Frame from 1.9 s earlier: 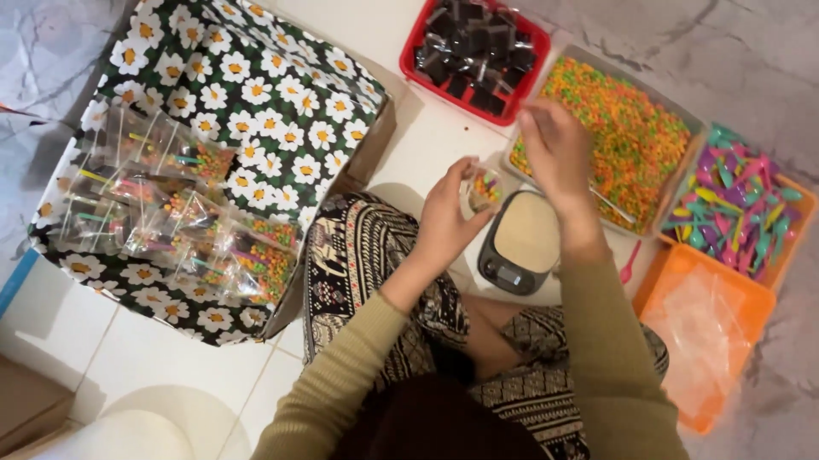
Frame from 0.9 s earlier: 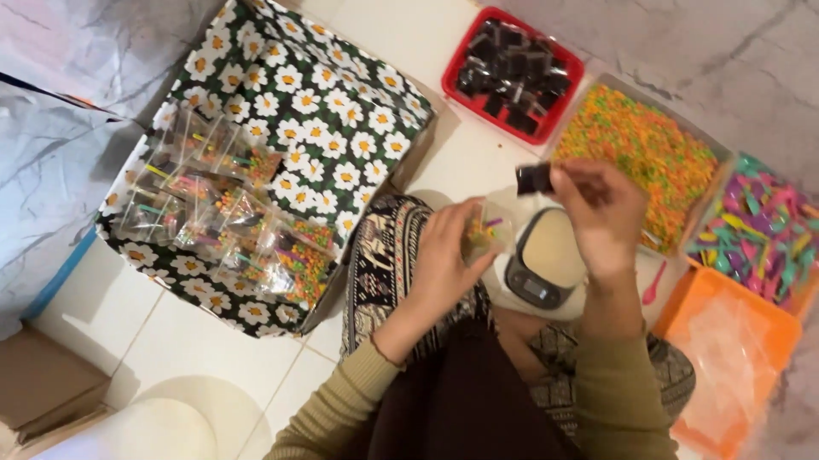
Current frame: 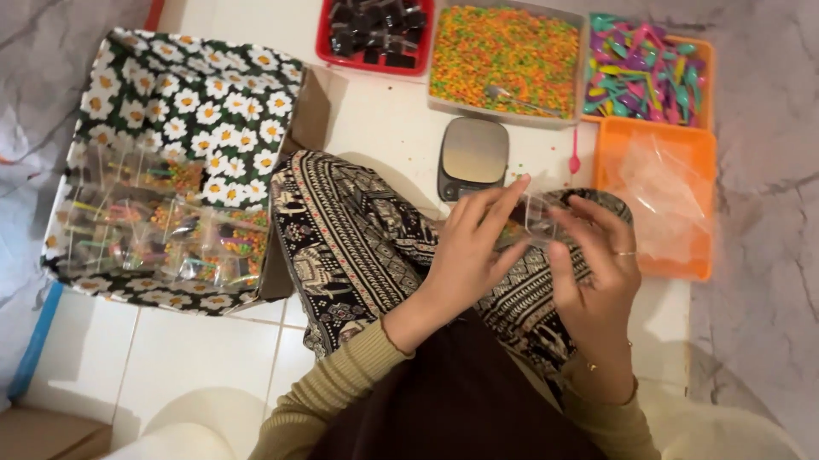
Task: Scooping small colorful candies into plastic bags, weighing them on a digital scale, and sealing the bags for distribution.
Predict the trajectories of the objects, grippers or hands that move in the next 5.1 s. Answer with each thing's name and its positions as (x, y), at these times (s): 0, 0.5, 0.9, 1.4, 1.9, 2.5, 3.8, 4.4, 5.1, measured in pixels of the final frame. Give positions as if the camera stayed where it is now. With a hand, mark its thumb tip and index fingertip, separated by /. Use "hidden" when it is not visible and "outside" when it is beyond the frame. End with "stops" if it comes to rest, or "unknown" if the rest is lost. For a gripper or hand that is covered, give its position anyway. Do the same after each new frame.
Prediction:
clear bag of colorful candies with purple spoon: (527, 220) (546, 242) (534, 263) (531, 264) (529, 268) (522, 265) (191, 160) (184, 181) (174, 180)
small dark sachet: (537, 220) (554, 246) (557, 264) (554, 267) (556, 270) (546, 274) hidden hidden hidden
left hand: (526, 235)/(527, 176) (558, 266)/(564, 211) (554, 260)/(561, 245) (550, 254)/(561, 241) (549, 256)/(562, 243) (545, 259)/(557, 249) (166, 152)/(164, 154) (160, 178)/(154, 171) (238, 152)/(228, 136)
right hand: (553, 238)/(552, 209) (553, 263)/(551, 261) (579, 267)/(612, 240) (573, 258)/(575, 251) (565, 255)/(566, 250) (554, 260)/(559, 258) (546, 252)/(547, 226) (558, 247)/(554, 232) (562, 246)/(559, 232)

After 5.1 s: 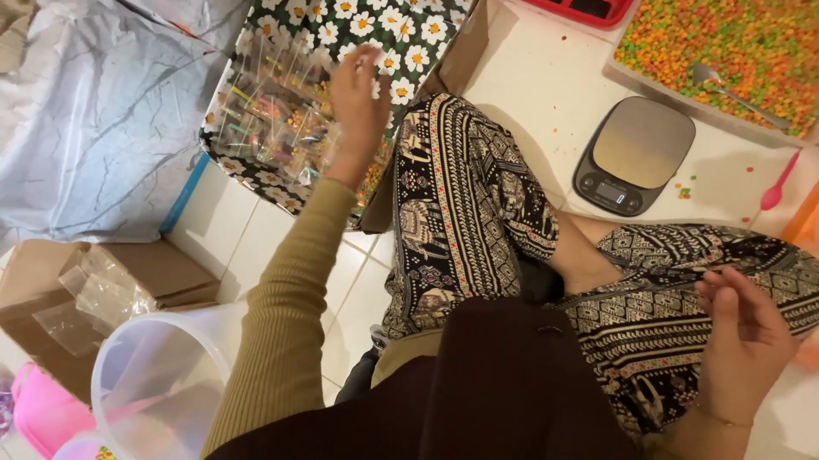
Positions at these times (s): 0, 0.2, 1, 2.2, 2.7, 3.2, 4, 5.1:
clear plastic zip bag: hidden hidden hidden (759, 218) (702, 192) (703, 209) (691, 214) (816, 178)
left hand: (384, 70)/(380, 50) (496, 84)/(501, 61) (626, 147)/(640, 142) (690, 223)/(691, 215) (687, 248)/(691, 237) (701, 260)/(696, 251) (660, 224)/(652, 222) (796, 215)/outside
right hand: (724, 292)/(728, 274) (749, 303)/(759, 285) (789, 216)/outside (764, 245)/(785, 225) (715, 235)/(723, 224) (722, 253)/(714, 236) (688, 237)/(701, 231) outside

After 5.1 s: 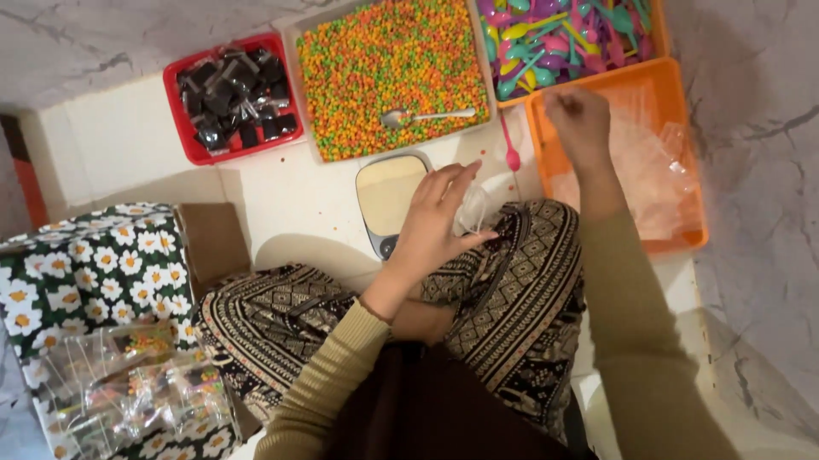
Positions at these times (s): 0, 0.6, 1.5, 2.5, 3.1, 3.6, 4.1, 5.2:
clear plastic zip bag: (475, 208) (463, 187) (438, 254) (359, 242) (296, 180) (278, 156) (300, 145) (310, 123)
small teal plastic spoon: hidden hidden (433, 254) (360, 244) (301, 182) (282, 160) (305, 148) (315, 123)
metal spoon: (424, 116) (424, 116) (424, 116) (424, 136) (422, 113) (403, 62) (398, 91) (404, 121)
left hand: (493, 234)/(479, 164) (485, 210)/(447, 144) (457, 281)/(428, 229) (391, 259)/(353, 215) (328, 191)/(283, 156) (311, 166)/(265, 134) (328, 157)/(285, 126) (339, 135)/(294, 104)
right hand: (549, 100)/(545, 101) (546, 54)/(550, 52) (443, 258)/(445, 251) (449, 145)/(452, 136) (444, 113)/(444, 111) (402, 55)/(402, 62) (416, 69)/(411, 73) (410, 111)/(408, 118)

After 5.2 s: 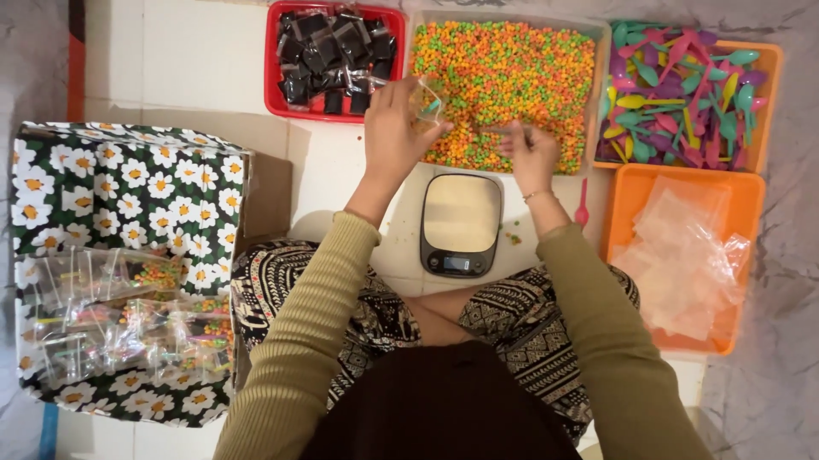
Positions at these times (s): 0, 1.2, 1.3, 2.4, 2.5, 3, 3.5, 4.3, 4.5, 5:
clear plastic zip bag: (426, 105) (436, 103) (437, 101) (454, 113) (450, 111) (443, 117) (445, 118) (388, 179) (392, 218) (389, 326)
small teal plastic spoon: (431, 106) hidden hidden hidden hidden hidden hidden hidden hidden (412, 278)
metal spoon: (493, 128) (534, 141) (526, 146) (500, 116) (509, 112) (515, 145) (530, 105) (507, 182) stops
left hand: (449, 127)/(420, 79) (457, 110)/(438, 93) (459, 109)/(433, 90) (475, 141)/(446, 84) (474, 132)/(444, 89) (462, 140)/(435, 100) (467, 143)/(436, 94) (420, 174)/(378, 153) (436, 212)/(387, 184) (329, 279)/(384, 239)
right hand: (514, 124)/(506, 130) (560, 130)/(551, 138) (544, 137)/(539, 152) (516, 106)/(510, 129) (539, 115)/(533, 108) (544, 138)/(532, 145) (587, 94)/(568, 100) (570, 160)/(602, 135) (457, 211)/(469, 175) (426, 330)/(418, 329)

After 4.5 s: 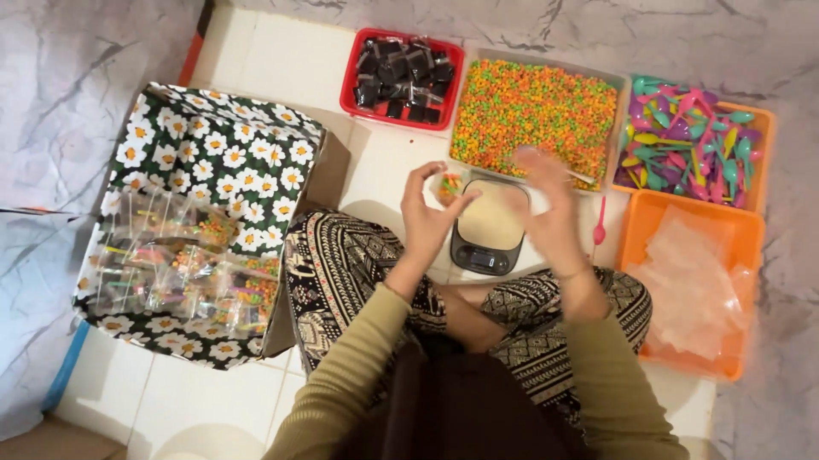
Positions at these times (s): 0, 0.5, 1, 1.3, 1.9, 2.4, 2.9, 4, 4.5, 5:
clear plastic zip bag: (447, 187) (443, 256) (439, 307) (450, 304) (468, 276) (501, 201) (490, 202) (490, 202) (472, 180) (373, 162)
small teal plastic spoon: hidden (463, 228) (460, 278) hidden hidden hidden hidden hidden hidden hidden
left hand: (481, 193)/(443, 164) (385, 230)/(431, 214) (389, 246)/(417, 271) (379, 255)/(428, 249) (429, 252)/(451, 246) (406, 267)/(416, 246) (414, 270)/(428, 250) (419, 265)/(434, 252) (459, 245)/(429, 183) (399, 179)/(363, 136)
right hand: (503, 186)/(519, 154) (477, 260)/(472, 254) (475, 309)/(472, 297) (490, 312)/(484, 291) (517, 277)/(524, 271) (537, 209)/(541, 206) (570, 223)/(586, 207) (529, 213)/(555, 206) (484, 192)/(492, 189) (398, 95)/(403, 74)

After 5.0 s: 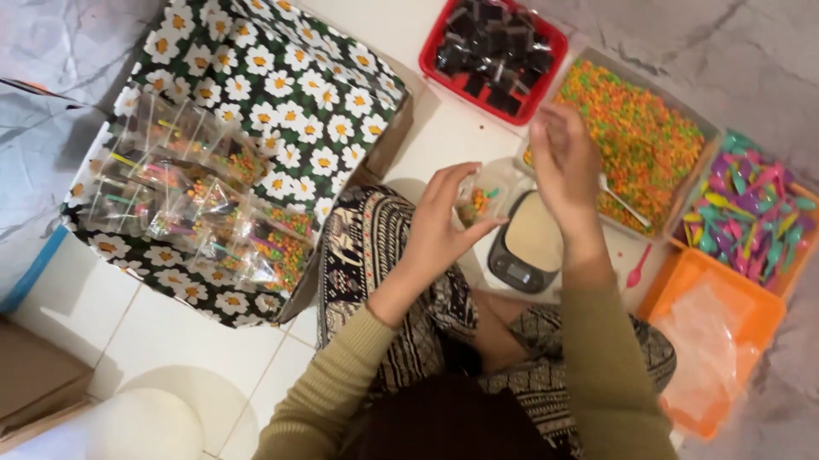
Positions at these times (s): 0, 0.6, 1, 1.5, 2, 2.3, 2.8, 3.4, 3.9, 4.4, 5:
clear plastic zip bag: (482, 197) (462, 225) (472, 250) (484, 283) (552, 391) (565, 447) outside outside outside outside outside
small teal plastic spoon: hidden (478, 222) (485, 247) (498, 275) hidden hidden hidden outside hidden hidden hidden
small dark sachet: hidden hidden (495, 86) (538, 241) (570, 386) (567, 440) outside outside outside outside outside
left hand: (501, 222)/(480, 164) (483, 255)/(463, 193) (493, 282)/(472, 213) (504, 300)/(483, 240) (549, 389)/(560, 359) (585, 458)/(598, 432) outside/(569, 459) outside outside outside outside
right hand: (529, 128)/(542, 106) (460, 61)/(457, 55) (504, 76)/(505, 79) (544, 239)/(578, 207) (567, 399)/(569, 400) (569, 444)/(564, 441) outside outside outside outside outside

